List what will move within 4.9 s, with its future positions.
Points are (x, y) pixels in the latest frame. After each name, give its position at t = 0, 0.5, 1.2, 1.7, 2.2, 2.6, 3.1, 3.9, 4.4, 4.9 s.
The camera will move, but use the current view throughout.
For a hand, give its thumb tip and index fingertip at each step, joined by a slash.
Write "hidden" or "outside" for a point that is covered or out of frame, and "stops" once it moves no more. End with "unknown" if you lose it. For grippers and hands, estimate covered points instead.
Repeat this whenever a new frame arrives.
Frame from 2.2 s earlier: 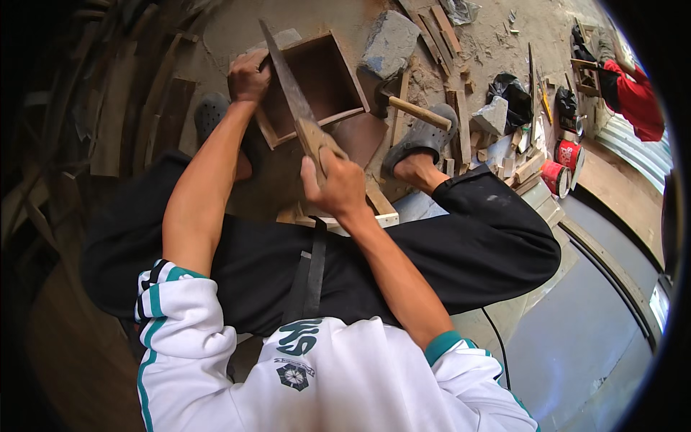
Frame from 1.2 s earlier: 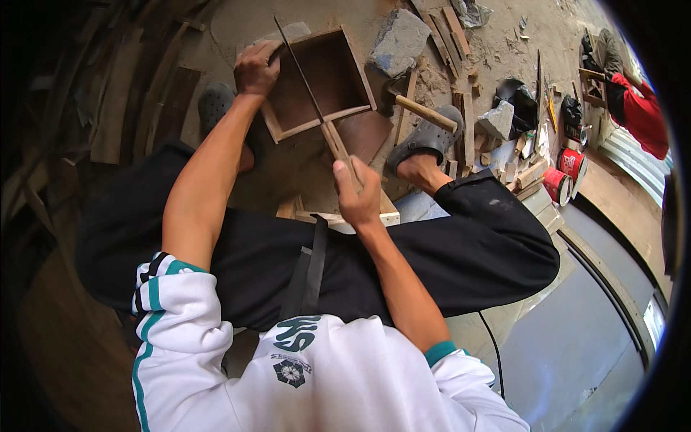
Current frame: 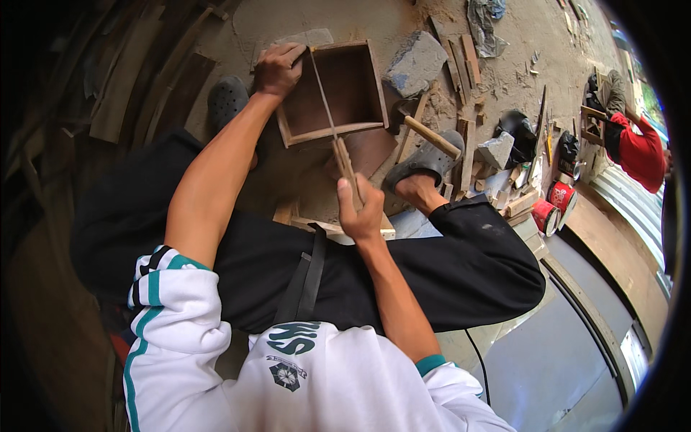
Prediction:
hand saw with wooden handle: (334, 130) (330, 109) (330, 121) (334, 128) (382, 116) (379, 119) (387, 116) (350, 122) (330, 121) (328, 129)
open wooden box: (331, 93) (334, 90) (334, 90) (333, 92) (327, 91) (327, 88) (318, 87) (327, 89) stops
left hand: (299, 58)/(304, 46) (298, 59)/(303, 47) (298, 55)/(302, 42) (298, 56)/(303, 43) (313, 52)/(312, 46) (310, 47)/(308, 45) (301, 34)/(288, 37) (304, 47)/(301, 39) (295, 56)/(300, 42) (295, 55)/(298, 46)
right hand: (339, 173)/(341, 184) (335, 157)/(334, 153) (333, 175)/(342, 181) (339, 180)/(346, 184) (388, 166)/(381, 185) (382, 165)/(379, 181) (388, 162)/(381, 176) (359, 169)/(359, 181) (330, 177)/(343, 186) (326, 187)/(340, 194)

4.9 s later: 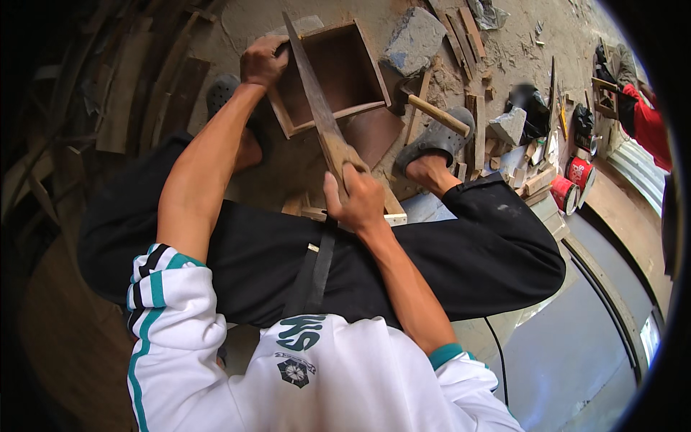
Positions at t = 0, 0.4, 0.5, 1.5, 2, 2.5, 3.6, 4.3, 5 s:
hand saw with wooden handle: (324, 117) (322, 99) (325, 119) (343, 109) (347, 104) (342, 109) (336, 89) (326, 61) (444, 116)
left hand: (286, 47)/(287, 38) (289, 44)/(289, 35) (290, 46)/(290, 38) (298, 41)/(294, 35) (297, 43)/(297, 35) (297, 45)/(298, 37) (297, 46)/(298, 40) (299, 43)/(298, 36) (296, 37)/(296, 35)
right hand: (328, 176)/(344, 182) (328, 160)/(342, 163) (330, 178)/(346, 183) (366, 155)/(363, 175) (371, 141)/(369, 164) (366, 148)/(363, 171) (353, 126)/(352, 147) (344, 91)/(338, 113) (442, 167)/(431, 183)

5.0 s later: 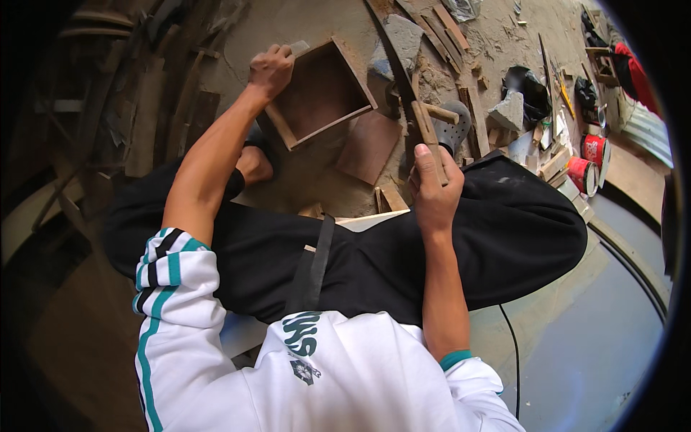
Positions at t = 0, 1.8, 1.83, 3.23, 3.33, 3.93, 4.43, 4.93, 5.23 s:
hand saw with wooden handle: (412, 99) (392, 92) (391, 91) (349, 80) (347, 85) (309, 122) (308, 126) (310, 130) (307, 123)
left hand: (287, 62)/(287, 60) (289, 68)/(286, 60) (290, 68)/(288, 59) (282, 121)/(270, 127) (278, 112)/(265, 115) (276, 60)/(275, 58) (278, 67)/(275, 59) (276, 71)/(274, 60) (275, 72)/(274, 60)
right hand: (421, 147)/(416, 165) (398, 140)/(393, 158) (398, 140)/(393, 158) (363, 128)/(365, 140) (360, 132)/(364, 147) (323, 165)/(336, 171) (321, 176)/(329, 175) (322, 182)/(331, 186) (320, 170)/(326, 170)

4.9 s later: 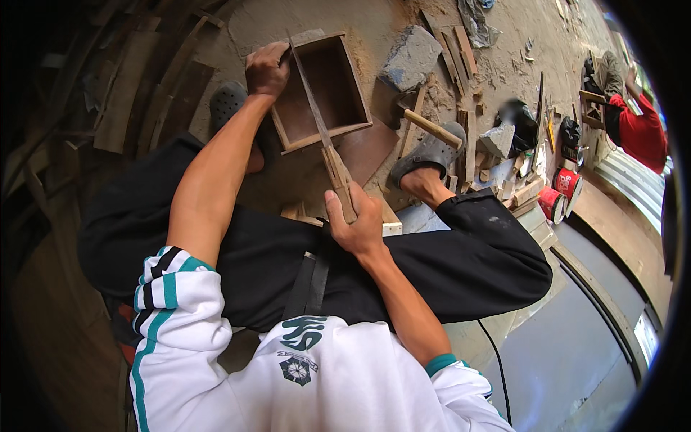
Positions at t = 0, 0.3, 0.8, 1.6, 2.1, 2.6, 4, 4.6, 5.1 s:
hand saw with wooden handle: (325, 135) (322, 126) (319, 120) (327, 130) (321, 101) (326, 123) (324, 118) (321, 121) (318, 85)
right hand: (330, 192)/(337, 197) (329, 180)/(333, 179) (327, 169)/(332, 176) (335, 171)/(340, 183) (333, 157)/(338, 168) (333, 168)/(338, 179) (331, 165)/(333, 173) (327, 167)/(329, 173) (327, 127)/(331, 140)

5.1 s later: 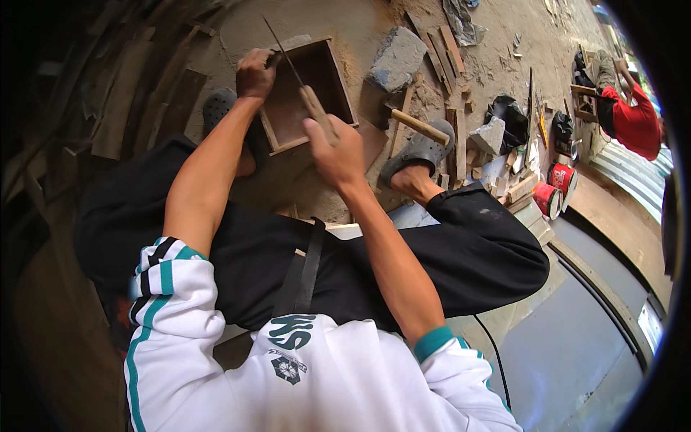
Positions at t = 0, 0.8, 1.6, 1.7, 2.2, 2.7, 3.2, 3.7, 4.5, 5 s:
hand saw with wooden handle: (302, 86) (340, 119) (327, 121) (324, 125) (323, 123) (320, 124) (323, 134) (319, 110) (328, 132) (335, 114)
left hand: (279, 59)/(273, 55) (271, 43)/(266, 43) (280, 55)/(278, 47) (279, 56)/(279, 47) (275, 63)/(281, 48) (278, 62)/(283, 48) (279, 63)/(284, 49) (282, 61)/(286, 47) (277, 60)/(274, 54) (277, 60)/(273, 54)
right hand: (312, 127)/(316, 140) (360, 167)/(360, 186) (338, 168)/(344, 184) (338, 171)/(345, 188) (332, 169)/(340, 184) (331, 171)/(334, 183) (331, 174)/(333, 187) (331, 160)/(331, 171) (341, 168)/(340, 187) (350, 155)/(352, 174)

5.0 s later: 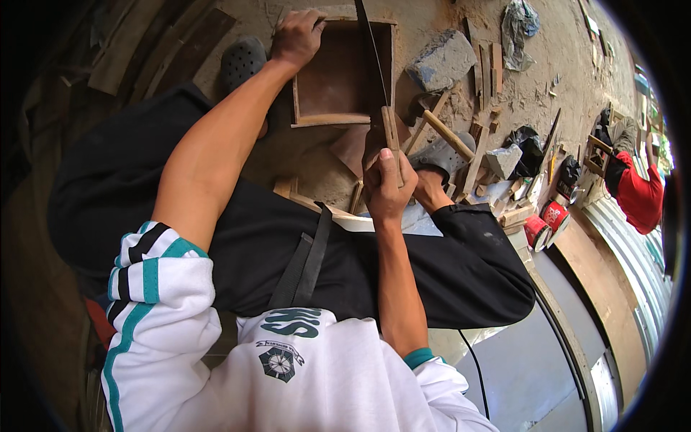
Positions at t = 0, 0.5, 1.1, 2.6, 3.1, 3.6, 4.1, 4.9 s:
hand saw with wooden handle: (382, 102) (373, 111) (369, 81) (372, 82) (379, 69) (352, 100) (347, 107) (343, 102)
right hand: (385, 149)/(381, 169) (382, 159)/(371, 178) (374, 127)/(364, 144) (381, 127)/(373, 149) (374, 116)/(369, 132) (342, 156)/(352, 165) (328, 162)/(343, 174) (323, 164)/(338, 173)

